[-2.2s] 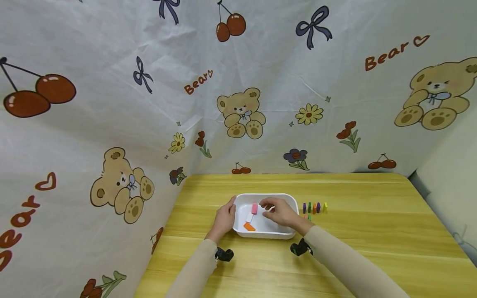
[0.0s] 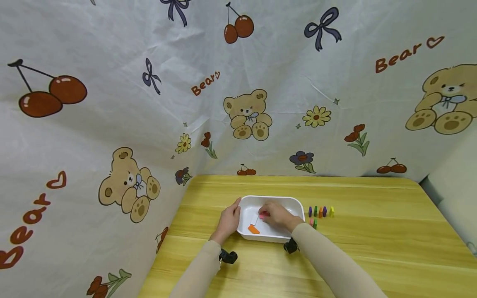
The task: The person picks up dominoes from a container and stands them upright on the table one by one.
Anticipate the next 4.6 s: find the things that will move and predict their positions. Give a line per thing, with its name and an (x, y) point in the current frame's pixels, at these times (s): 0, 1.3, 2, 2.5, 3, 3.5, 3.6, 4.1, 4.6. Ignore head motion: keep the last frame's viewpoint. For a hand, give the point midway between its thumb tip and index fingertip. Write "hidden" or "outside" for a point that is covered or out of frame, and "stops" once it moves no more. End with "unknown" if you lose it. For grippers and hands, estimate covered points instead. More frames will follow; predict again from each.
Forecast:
pink domino: (262, 215) (263, 217) (261, 213) (260, 212) (260, 212) (265, 210) (267, 210) (276, 210) (285, 212)
right hand: (264, 218) (266, 218) (263, 215) (260, 214) (261, 215) (266, 214) (268, 214) (277, 214) (286, 216)

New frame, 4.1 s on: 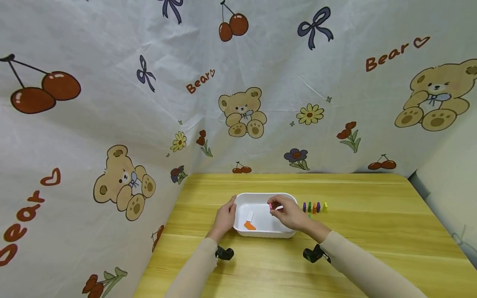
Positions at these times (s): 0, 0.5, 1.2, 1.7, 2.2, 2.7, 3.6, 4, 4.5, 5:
pink domino: (271, 206) (279, 208) (288, 208) (296, 208) (303, 207) (310, 209) (317, 214) (316, 217) stops
right hand: (272, 211) (281, 212) (290, 212) (298, 211) (305, 210) (311, 211) (319, 216) (318, 219) stops

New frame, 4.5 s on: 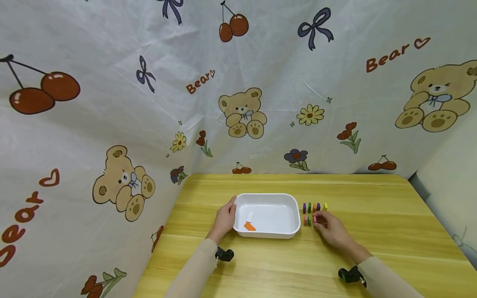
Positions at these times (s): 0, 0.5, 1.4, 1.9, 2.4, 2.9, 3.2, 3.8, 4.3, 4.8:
right hand: (318, 221) (318, 221) (318, 221) (320, 217) (307, 215) (294, 213) (288, 214) (278, 211) (270, 211) (263, 212)

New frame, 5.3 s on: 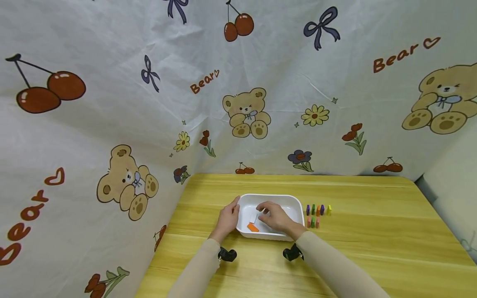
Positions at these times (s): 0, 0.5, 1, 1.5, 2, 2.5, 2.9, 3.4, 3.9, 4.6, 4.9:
white domino: (253, 218) (253, 218) (252, 218) (253, 220) (255, 221) (256, 219) (256, 219) (257, 217) (258, 217) (265, 218) (270, 216)
right hand: (261, 215) (258, 217) (255, 220) (256, 223) (255, 224) (256, 222) (256, 221) (256, 218) (257, 218) (265, 220) (271, 219)

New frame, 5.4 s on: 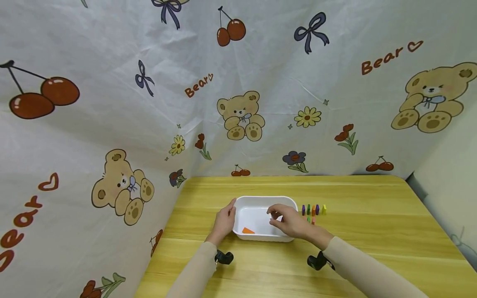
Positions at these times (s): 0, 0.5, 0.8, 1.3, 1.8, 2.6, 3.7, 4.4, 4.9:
white domino: (271, 217) (280, 216) (285, 215) (293, 215) (305, 211) (318, 213) (319, 220) stops
right hand: (272, 220) (281, 220) (286, 220) (295, 217) (306, 214) (318, 214) (321, 223) stops

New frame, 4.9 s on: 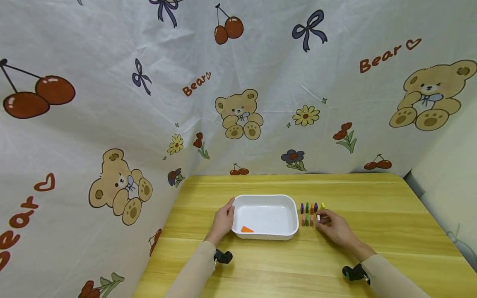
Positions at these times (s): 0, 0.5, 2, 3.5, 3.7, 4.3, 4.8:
right hand: (320, 221) (321, 217) (295, 220) (269, 216) (267, 216) (260, 219) (253, 223)

